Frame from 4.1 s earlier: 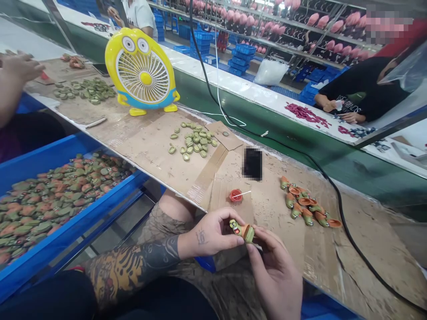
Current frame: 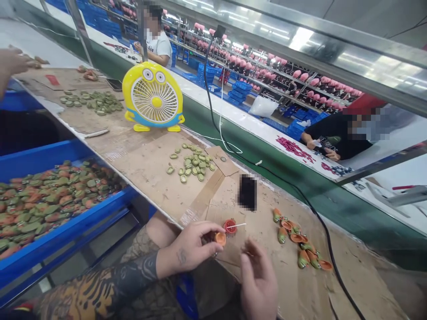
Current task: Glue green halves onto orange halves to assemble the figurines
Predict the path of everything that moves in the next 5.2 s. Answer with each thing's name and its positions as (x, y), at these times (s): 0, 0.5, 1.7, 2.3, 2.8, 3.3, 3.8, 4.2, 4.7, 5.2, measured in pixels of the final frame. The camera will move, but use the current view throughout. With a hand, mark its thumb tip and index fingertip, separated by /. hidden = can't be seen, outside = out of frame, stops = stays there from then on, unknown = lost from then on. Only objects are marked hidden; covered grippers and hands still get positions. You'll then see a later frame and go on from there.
hollow orange figurine half with green head: (220, 239) (219, 222) (219, 227) (220, 225) (217, 216) stops
left hand: (224, 249)/(227, 236) (221, 225)/(225, 218) (219, 229)/(225, 224) (221, 231)/(225, 223) (217, 220)/(224, 208) (217, 223)/(225, 211) (218, 219)/(221, 210) (220, 226)/(222, 214) stops
right hand: (246, 253)/(247, 241) (239, 226)/(236, 228) (238, 232)/(234, 232) (241, 232)/(237, 231) (238, 229)/(236, 233) (239, 227)/(235, 226) (239, 229)/(236, 232) (247, 227)/(243, 227) (240, 225)/(235, 226) (244, 226)/(241, 227)

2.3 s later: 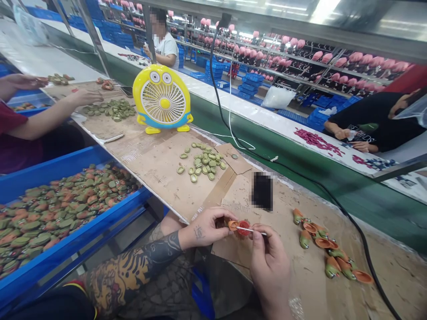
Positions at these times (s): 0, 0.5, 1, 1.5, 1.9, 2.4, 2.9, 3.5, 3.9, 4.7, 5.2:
hollow orange figurine half with green head: (232, 225) (229, 216) (230, 218) (229, 215) (228, 218) (228, 218) (230, 219) (228, 216) (227, 218) stops
thin white glue stick: (251, 230) (251, 231) (247, 226) (251, 229) (254, 227) (249, 225) (255, 227) (251, 223) (246, 222) (251, 234) (251, 234)
left hand: (233, 232)/(237, 222) (229, 220)/(236, 207) (229, 223)/(237, 211) (230, 219)/(233, 209) (233, 226)/(235, 214) (233, 228)/(236, 214) (235, 227)/(235, 214) (235, 224)/(232, 215) (233, 224)/(231, 219) (230, 221)/(229, 218) (230, 227)/(228, 220)
right hand: (255, 233)/(251, 232) (253, 230)/(250, 233) (252, 228)/(248, 227) (253, 229)/(250, 233) (262, 229)/(257, 228) (254, 226)/(249, 226) (259, 227)/(255, 228) (258, 224)/(254, 225) (252, 222)/(248, 222) (298, 231)/(301, 228) (226, 174)/(226, 167)

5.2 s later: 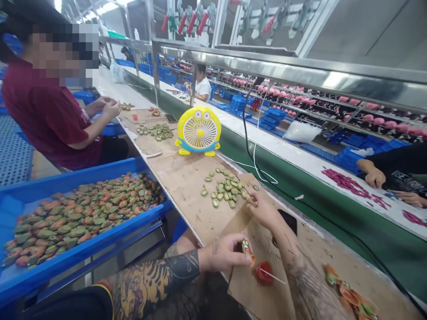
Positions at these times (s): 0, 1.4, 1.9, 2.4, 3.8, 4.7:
hollow orange figurine half with green head: (248, 253) (249, 253) (250, 253) (250, 253) outside outside
left hand: (255, 264)/(251, 255) (253, 259)/(252, 252) (253, 259)/(252, 251) (254, 260)/(252, 253) outside outside
right hand: (248, 203)/(249, 196) outside outside outside outside outside

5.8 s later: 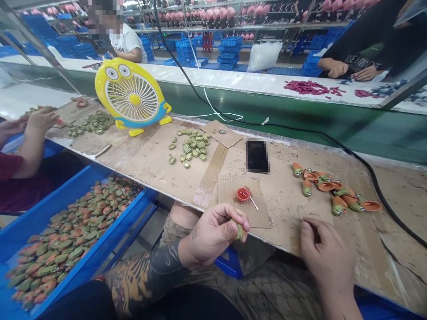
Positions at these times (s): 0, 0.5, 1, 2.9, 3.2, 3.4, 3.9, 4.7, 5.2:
hollow orange figurine half with green head: (239, 229) (234, 222) (230, 214) hidden hidden hidden hidden hidden hidden
green oval base half: (240, 232) (228, 217) (226, 212) hidden hidden hidden hidden hidden hidden
hollow orange figurine half with green head: (338, 206) (338, 206) (338, 206) (338, 206) (338, 206) (335, 207) (225, 208) (219, 191) (220, 190)
thin white glue stick: (252, 200) (252, 200) (252, 200) (252, 200) (252, 200) (252, 200) (252, 200) (262, 186) (247, 194)
left hand: (239, 229)/(241, 227) (227, 204)/(243, 215) (225, 201)/(234, 211) unknown

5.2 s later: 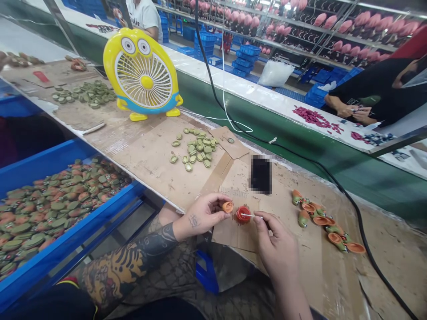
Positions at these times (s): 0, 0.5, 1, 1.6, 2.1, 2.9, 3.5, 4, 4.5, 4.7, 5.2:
left hand: (233, 215)/(233, 202) (231, 216)/(233, 205) (231, 218)/(234, 210) (232, 220)/(235, 212) (233, 221)/(238, 209) (231, 214)/(235, 203) (228, 208)/(234, 196) (229, 217)/(232, 204) (230, 218)/(233, 206) (231, 220)/(234, 207) (233, 217)/(230, 207)

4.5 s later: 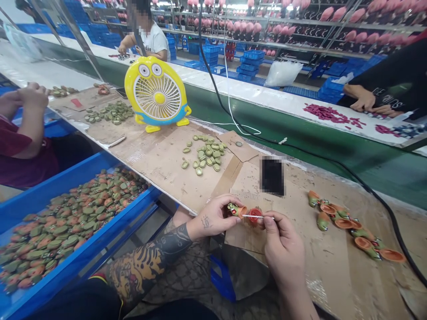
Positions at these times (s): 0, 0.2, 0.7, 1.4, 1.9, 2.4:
hollow orange figurine half with green head: (238, 211) (238, 212) (236, 210) (234, 212) (230, 210) (208, 228)
left hand: (242, 220)/(244, 207) (242, 221)/(244, 209) (244, 218)/(241, 209) (243, 219)/(238, 213) (239, 218)/(235, 211) (209, 239)/(212, 224)
right hand: (266, 215)/(260, 217) (267, 215)/(262, 215) (267, 216)/(263, 217) (262, 212)/(257, 214) (276, 214)/(272, 212) (222, 176)/(225, 173)

